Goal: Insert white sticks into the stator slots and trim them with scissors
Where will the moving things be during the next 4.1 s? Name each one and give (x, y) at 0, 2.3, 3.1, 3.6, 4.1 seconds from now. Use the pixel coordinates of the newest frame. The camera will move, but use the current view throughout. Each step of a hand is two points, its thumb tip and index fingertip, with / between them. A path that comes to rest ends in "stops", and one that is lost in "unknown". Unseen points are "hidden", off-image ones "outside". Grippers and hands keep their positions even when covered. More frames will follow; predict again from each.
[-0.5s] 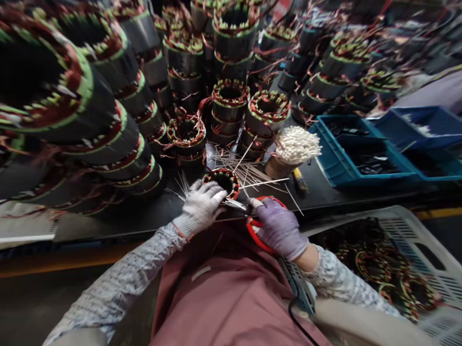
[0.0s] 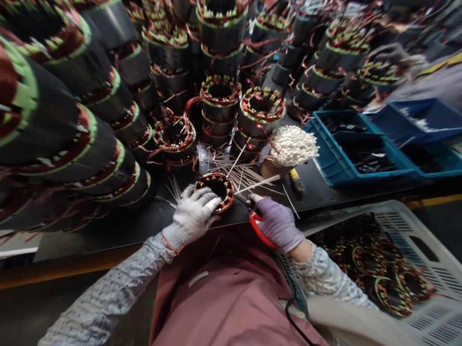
red-handled scissors: (256, 215) (253, 197) (259, 196) stops
copper-wound stator: (214, 193) hidden (166, 115) stops
copper-wound stator: (220, 93) (257, 72) (213, 184) (219, 189) (221, 190)
left hand: (218, 214)/(220, 200) (264, 135)/outside (252, 194)/(247, 194) (210, 210)/(216, 200) (217, 211)/(221, 200)
right hand: (253, 215)/(250, 199) (261, 191)/(260, 180) (310, 160)/(309, 157) (324, 146)/(323, 141) (277, 240)/(274, 235)

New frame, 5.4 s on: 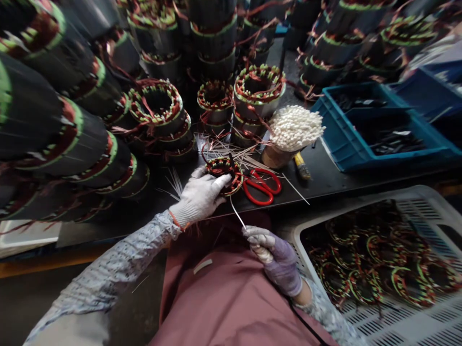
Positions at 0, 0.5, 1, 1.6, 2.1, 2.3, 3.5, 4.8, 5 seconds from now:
thin white stick: (238, 212) (236, 214) (241, 212) (237, 206) (236, 192) (235, 192) (234, 197) (274, 168) (274, 168)
left hand: (224, 197)/(229, 178) (225, 197)/(229, 179) (227, 197)/(231, 178) (227, 196)/(225, 174) (231, 191)/(233, 181) (231, 191)/(236, 188) (229, 193)/(236, 183) (206, 182)/(217, 183) (213, 192)/(220, 189)
right hand: (253, 243)/(247, 240) (254, 243)/(250, 238) (257, 240)/(253, 234) (251, 227)/(246, 222) (241, 207)/(240, 205) (236, 194)/(235, 195) (239, 205)/(240, 208) (251, 180)/(242, 175) (303, 148)/(310, 142)

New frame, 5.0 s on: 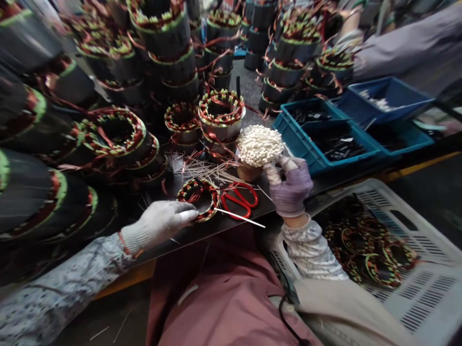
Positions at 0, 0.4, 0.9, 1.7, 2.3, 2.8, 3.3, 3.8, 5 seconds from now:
copper-wound stator: (198, 199) (198, 201) (202, 197) (201, 194) (199, 193) (201, 193) (200, 202) (194, 214) (196, 207)
thin white stick: hidden (272, 162) (224, 217) (208, 219) (210, 218) (212, 223) (231, 196) stops
left hand: (189, 219)/(197, 214) (197, 224)/(202, 214) (202, 216)/(209, 203) (203, 209)/(202, 191) (204, 210)/(209, 208) (202, 213)/(211, 207) (177, 216)/(201, 214) (188, 231)/(203, 221) (199, 233)/(202, 217)
right hand: (268, 167)/(274, 160) (297, 157)/(298, 155) (254, 269)/(252, 270) (214, 233)/(210, 233) (206, 215)/(207, 219) (214, 230)/(215, 235) (278, 177)/(280, 168) (253, 163)/(258, 156) (264, 247)/(254, 239)

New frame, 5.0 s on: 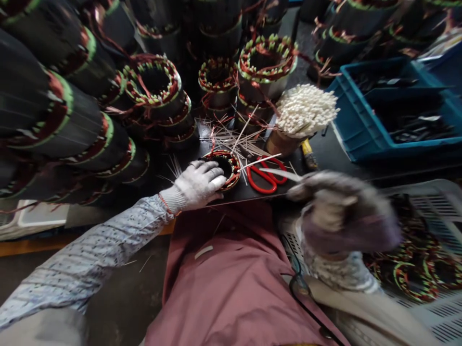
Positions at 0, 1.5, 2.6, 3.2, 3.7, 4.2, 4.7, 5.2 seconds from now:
red-handled scissors: (265, 175) (265, 175) (265, 175) (265, 175) (255, 177) (252, 211) (257, 196) (254, 181)
copper-wound stator: (220, 170) (219, 166) (216, 163) (216, 166) (215, 169) (210, 176) (213, 173) (208, 168)
thin white stick: (280, 173) (225, 189) (228, 190) (227, 181) (235, 199) (235, 199) hidden hidden
left hand: (220, 194)/(224, 181) (218, 183)/(223, 164) (219, 183)/(227, 182) (219, 188)/(225, 185) (216, 188)/(215, 177) (213, 196)/(212, 184) (209, 191)/(211, 181) (223, 184)/(232, 166)
right hand: (293, 208)/(284, 198) (228, 197)/(222, 191) (221, 183)/(223, 187) (224, 150)/(225, 171) (264, 178)/(261, 162) (248, 210)/(244, 191) (257, 195)/(254, 177) (248, 178)/(246, 164)

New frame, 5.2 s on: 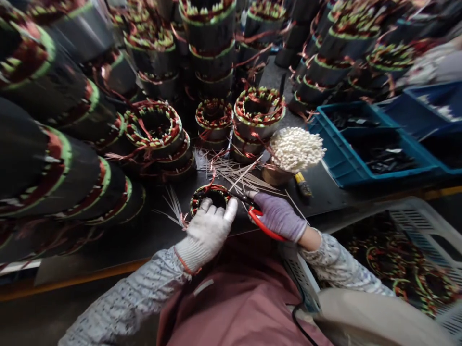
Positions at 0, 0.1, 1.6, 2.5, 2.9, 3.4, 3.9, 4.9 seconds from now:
red-handled scissors: (256, 213) (257, 213) (258, 205) (270, 206) stops
copper-wound stator: (211, 203) (212, 201) (137, 102) stops
copper-wound stator: (214, 116) (214, 116) hidden (220, 210) (214, 207) (216, 205) (223, 205) (220, 202)
right hand: (251, 210)/(246, 195) (250, 210)/(244, 196) (263, 205)/(258, 194) (231, 230)/(224, 221) (242, 190)/(241, 194) (244, 192)/(245, 196) (244, 186)/(241, 189) (341, 172)/(341, 173)

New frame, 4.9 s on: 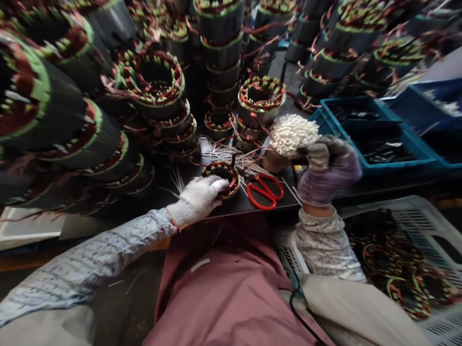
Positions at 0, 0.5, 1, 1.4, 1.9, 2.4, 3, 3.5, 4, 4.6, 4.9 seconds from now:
thin white stick: hidden (236, 216) (226, 199) (226, 197) (226, 193) (225, 195) (224, 195) (228, 191) (233, 201) (242, 217) (242, 217)
left hand: (219, 200)/(225, 185) (224, 198)/(227, 190) (221, 198)/(223, 174) (224, 192)/(228, 188) (221, 191)/(228, 190) (222, 191)/(227, 190) (222, 190)/(228, 190) (221, 196)/(228, 185) (221, 199)/(228, 179) (200, 187)/(206, 189) (203, 174)/(208, 178)
right hand: (324, 144)/(325, 146) (258, 257)/(244, 254) (235, 219)/(229, 214) (228, 204)/(227, 205) (224, 196)/(226, 199) (225, 196)/(225, 202) (223, 199)/(223, 204) (226, 199)/(229, 202) (246, 178)/(245, 196) (226, 196)/(220, 190) (233, 196)/(217, 189)

